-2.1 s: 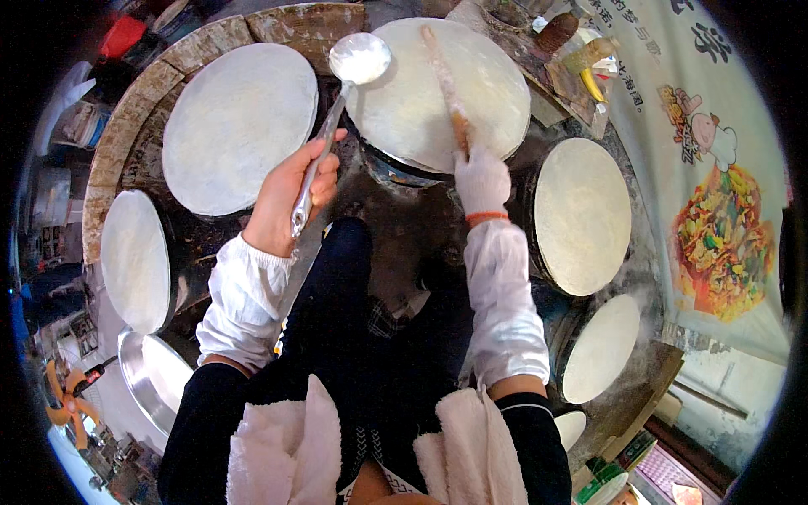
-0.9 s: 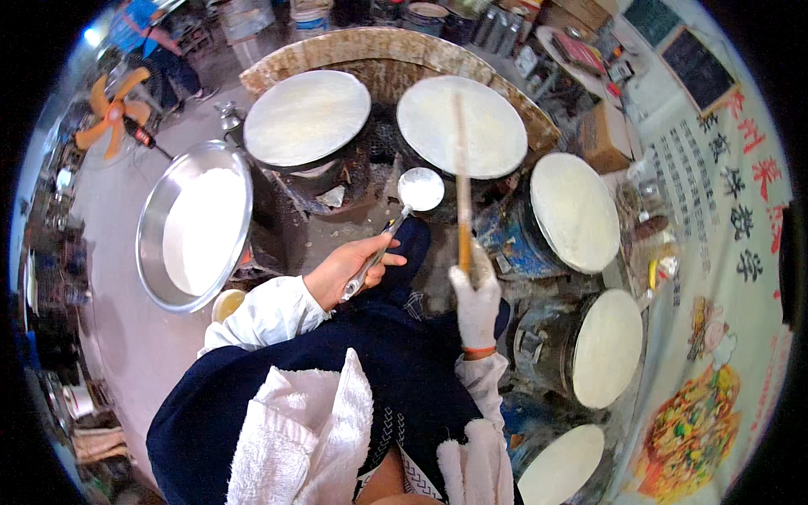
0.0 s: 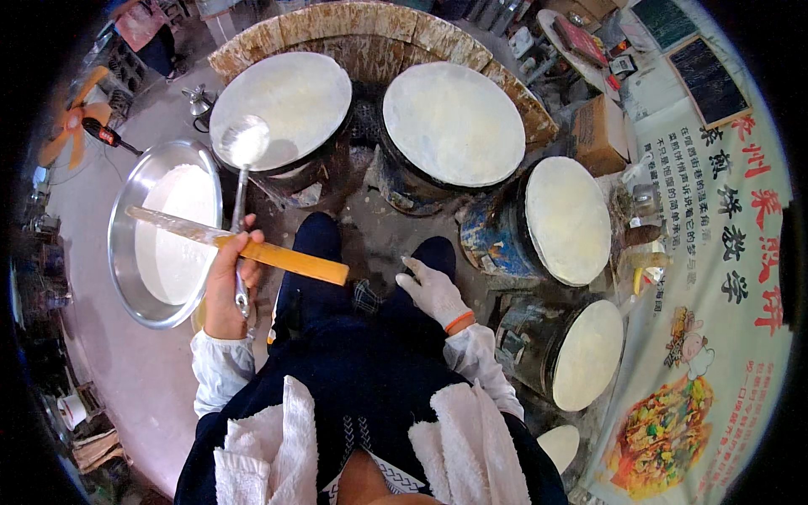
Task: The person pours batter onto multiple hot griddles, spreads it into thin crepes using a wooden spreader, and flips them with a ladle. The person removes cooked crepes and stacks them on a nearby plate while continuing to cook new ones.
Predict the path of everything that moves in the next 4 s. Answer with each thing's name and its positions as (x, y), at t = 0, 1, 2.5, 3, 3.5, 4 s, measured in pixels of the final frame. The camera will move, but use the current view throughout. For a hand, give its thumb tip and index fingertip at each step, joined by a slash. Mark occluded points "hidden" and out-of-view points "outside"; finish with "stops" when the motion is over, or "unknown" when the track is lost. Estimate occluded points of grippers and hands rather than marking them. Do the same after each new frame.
metal ladle: (241, 196) (222, 177) (207, 208) (207, 205) (209, 195) (205, 182)
wooden spreader: (240, 245) (232, 226) (210, 255) (211, 254) (220, 246) (219, 241)
left hand: (242, 234)/(252, 218) (218, 207)/(231, 195) (194, 241)/(209, 225) (192, 239)/(207, 222) (199, 229)/(215, 213) (196, 218)/(209, 204)
right hand: (400, 276)/(408, 263) (522, 149)/(519, 172) (569, 105)/(549, 101) (518, 183)/(488, 187) (491, 202)/(475, 204) (424, 217)/(420, 220)

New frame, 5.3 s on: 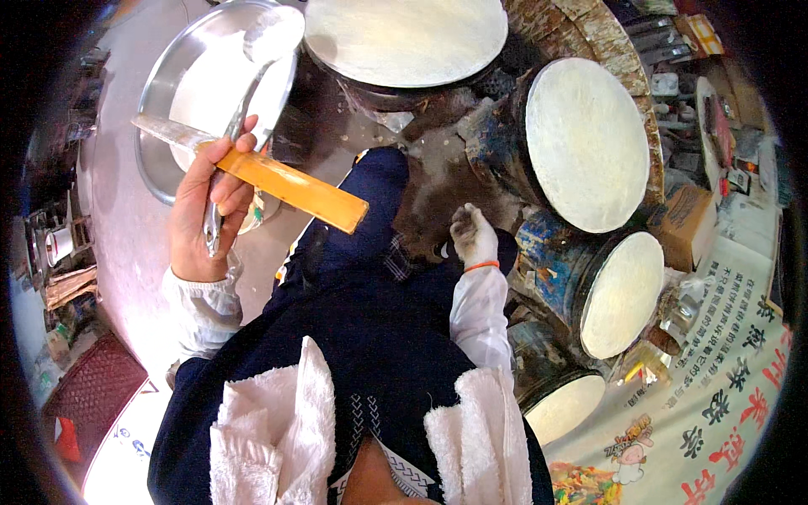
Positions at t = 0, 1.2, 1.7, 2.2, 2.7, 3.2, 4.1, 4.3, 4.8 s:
metal ladle: (242, 107) (197, 143) (195, 136) (207, 130) (293, 115) (334, 115) (416, 112) (450, 127) (511, 171)
wooden spreader: (250, 167) (200, 190) (199, 184) (206, 184) (273, 176) (308, 160) (371, 148) (396, 161) (454, 194)
left hand: (222, 143)/(256, 124) (187, 178)/(207, 160) (186, 173)/(206, 153) (193, 173)/(220, 149) (264, 156)/(301, 138) (304, 145)/(341, 135) (377, 131)/(405, 124) (410, 143)/(437, 142) (470, 179)/(493, 178)
right hand: (477, 206)/(471, 207) (497, 89)/(482, 91) (451, 93)/(444, 109) (409, 156)/(404, 154) (495, 270)/(490, 264) (499, 315)/(496, 307) (501, 309)/(497, 301) (498, 316)/(494, 307) (492, 334)/(490, 326)

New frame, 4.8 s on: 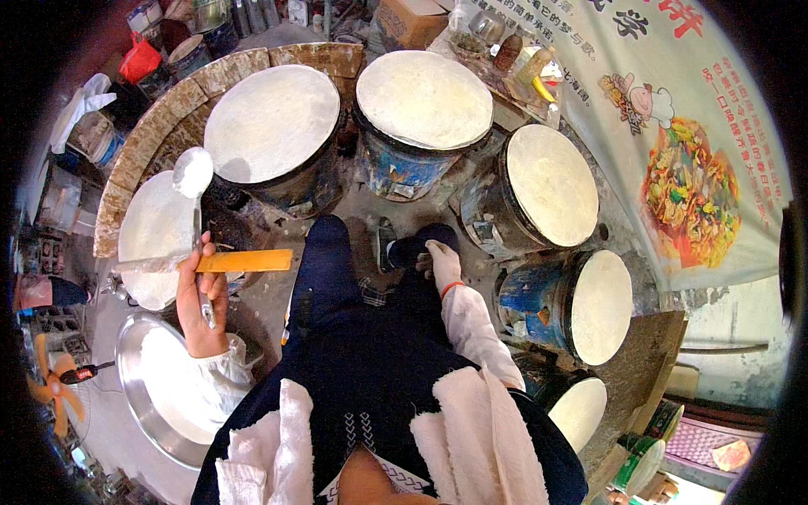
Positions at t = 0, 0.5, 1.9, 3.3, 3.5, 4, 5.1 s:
metal ladle: (198, 225) (218, 204) (298, 181) (298, 175) (301, 176) (307, 172) (338, 184)
wooden spreader: (205, 263) (222, 247) (475, 138) (469, 130) (462, 137) (476, 127) (455, 162)
left hand: (192, 252)/(205, 235) (215, 234)/(228, 220) (292, 212)/(304, 203) (285, 202)/(304, 194) (288, 205)/(307, 198) (294, 198)/(312, 191) (324, 209)/(344, 201)
right hand: (430, 243)/(426, 242) (436, 247)/(432, 246) (476, 184)/(483, 173) (475, 181)/(478, 153) (470, 188)/(478, 165) (477, 165)/(483, 153) (460, 224)/(467, 211)

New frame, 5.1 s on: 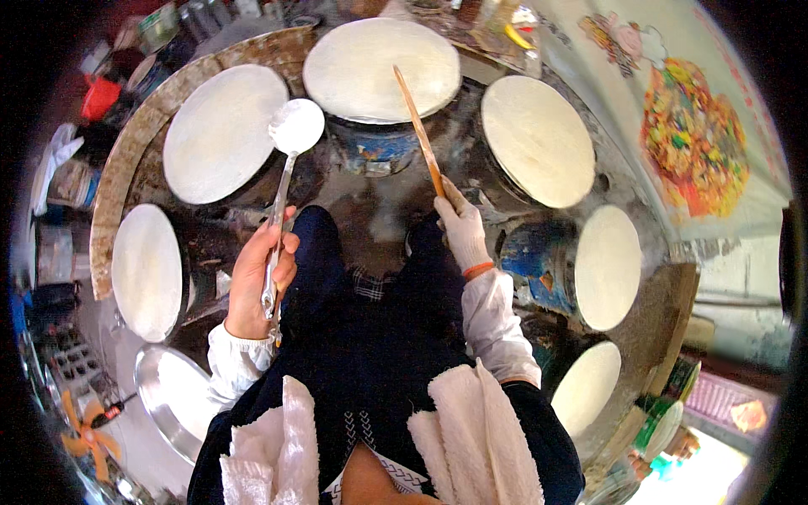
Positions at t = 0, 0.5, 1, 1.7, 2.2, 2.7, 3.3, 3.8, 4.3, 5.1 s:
metal ladle: (282, 196) (361, 219) (390, 159) (378, 121) (388, 142) (388, 145) (399, 159) (378, 158) (390, 161) (360, 143)
wooden spreader: (420, 133) (372, 239) (357, 207) (352, 176) (357, 206) (358, 203) (371, 211) (355, 215) (362, 221) (334, 205)
round griddle with crepe: (538, 141) (538, 141) (538, 141) (529, 148) (541, 145) (544, 147) (544, 147) (565, 131) (539, 152) (545, 152)
left hand: (271, 227)/(293, 211) (350, 248)/(367, 237) (367, 201)/(380, 184) (358, 156)/(367, 146) (362, 180)/(373, 165) (367, 186)/(381, 171) (377, 191)/(393, 179) (364, 183)/(378, 168) (372, 187)/(388, 167) (331, 164)/(360, 151)
right hand: (436, 201)/(443, 183) (397, 299)/(372, 312) (552, 223)/(538, 220) (562, 209)/(544, 224) (474, 160)/(455, 167) (506, 253)/(498, 253) (554, 229)/(538, 217) (636, 193)/(603, 171) (588, 221)/(555, 204) (525, 283)/(507, 272)

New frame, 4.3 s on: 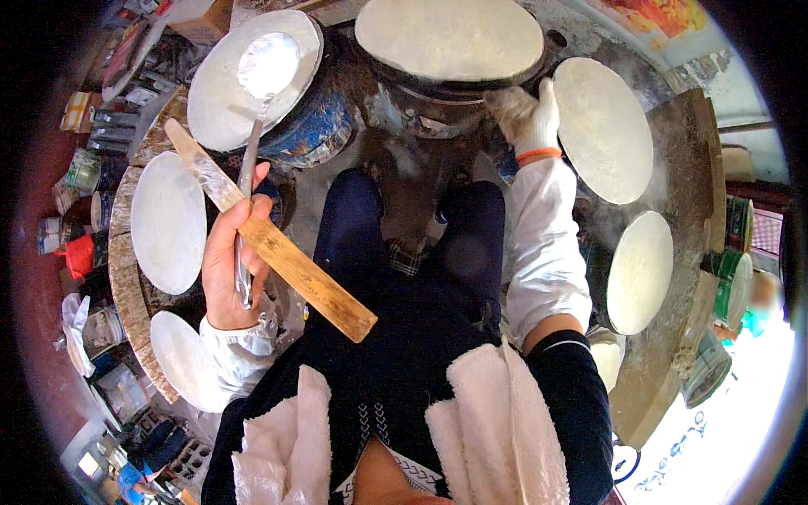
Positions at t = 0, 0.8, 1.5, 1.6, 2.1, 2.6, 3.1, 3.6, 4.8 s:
metal ladle: (249, 164) (222, 167) (273, 151) (269, 153) (290, 148) (290, 154) (286, 153) (255, 177) (200, 218)
wooden spreader: (259, 234) (236, 233) (257, 215) (253, 211) (260, 209) (267, 220) (268, 238) (253, 256) (217, 278)
round griddle with crepe: (640, 273) (640, 273) (640, 273) (640, 273) (640, 273) (643, 278) (653, 284) (648, 266) (648, 266)
left hand: (240, 202)/(259, 167) (206, 206)/(233, 170) (242, 194)/(270, 160) (243, 195)/(270, 160) (258, 202)/(280, 158) (259, 217)/(278, 165) (243, 214)/(288, 172) (233, 228)/(255, 185) (198, 265)/(214, 231)
right hand: (552, 81)/(507, 81) (523, 180)/(499, 178) (501, 224)/(492, 225) (505, 230)/(497, 230) (519, 236)/(506, 235) (616, 334)/(601, 321) (613, 253)/(587, 243) (631, 190)/(614, 201) (532, 238)/(524, 242)

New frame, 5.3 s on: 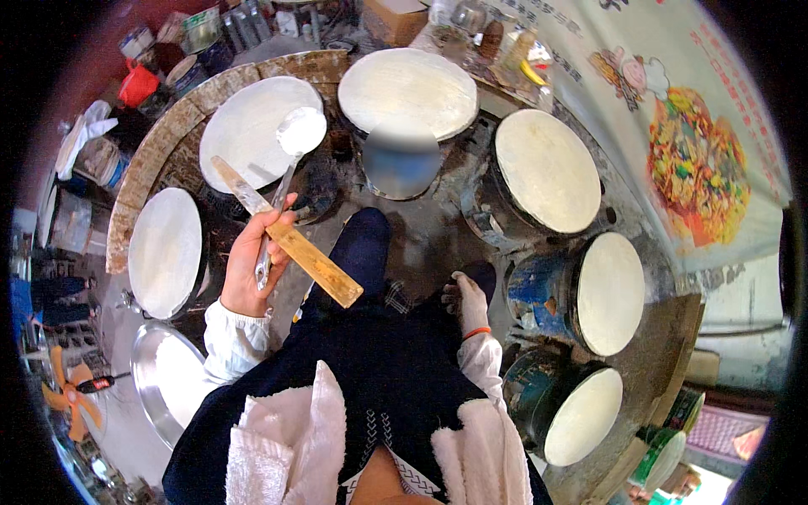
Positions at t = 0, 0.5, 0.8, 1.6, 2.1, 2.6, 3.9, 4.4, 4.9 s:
metal ladle: (280, 192) (249, 188) (248, 180) (249, 178) (259, 163) (262, 163) (265, 166) (270, 161) (344, 172)
wooden spreader: (280, 231) (254, 235) (250, 226) (250, 222) (256, 206) (261, 206) (263, 205) (267, 205) (308, 231)
thin round crepe: (408, 92) (408, 92) (408, 92) (408, 92) (408, 92) (401, 92) (398, 81) (452, 31) (583, 258)
left hand: (272, 210)/(293, 197) (245, 216)/(258, 201) (242, 206)/(256, 191) (241, 202)/(256, 188) (250, 185)/(264, 174) (253, 186)/(269, 175) (255, 183)/(273, 175) (262, 183)/(279, 175) (312, 203)/(331, 192)
right hand: (461, 275)/(454, 273) (411, 163)/(418, 152) (401, 141)/(403, 133) (462, 132)/(476, 123) (487, 101)/(494, 102) (412, 148)/(415, 132) (429, 115)/(425, 108) (500, 28)/(511, 30) (650, 294)/(650, 297)

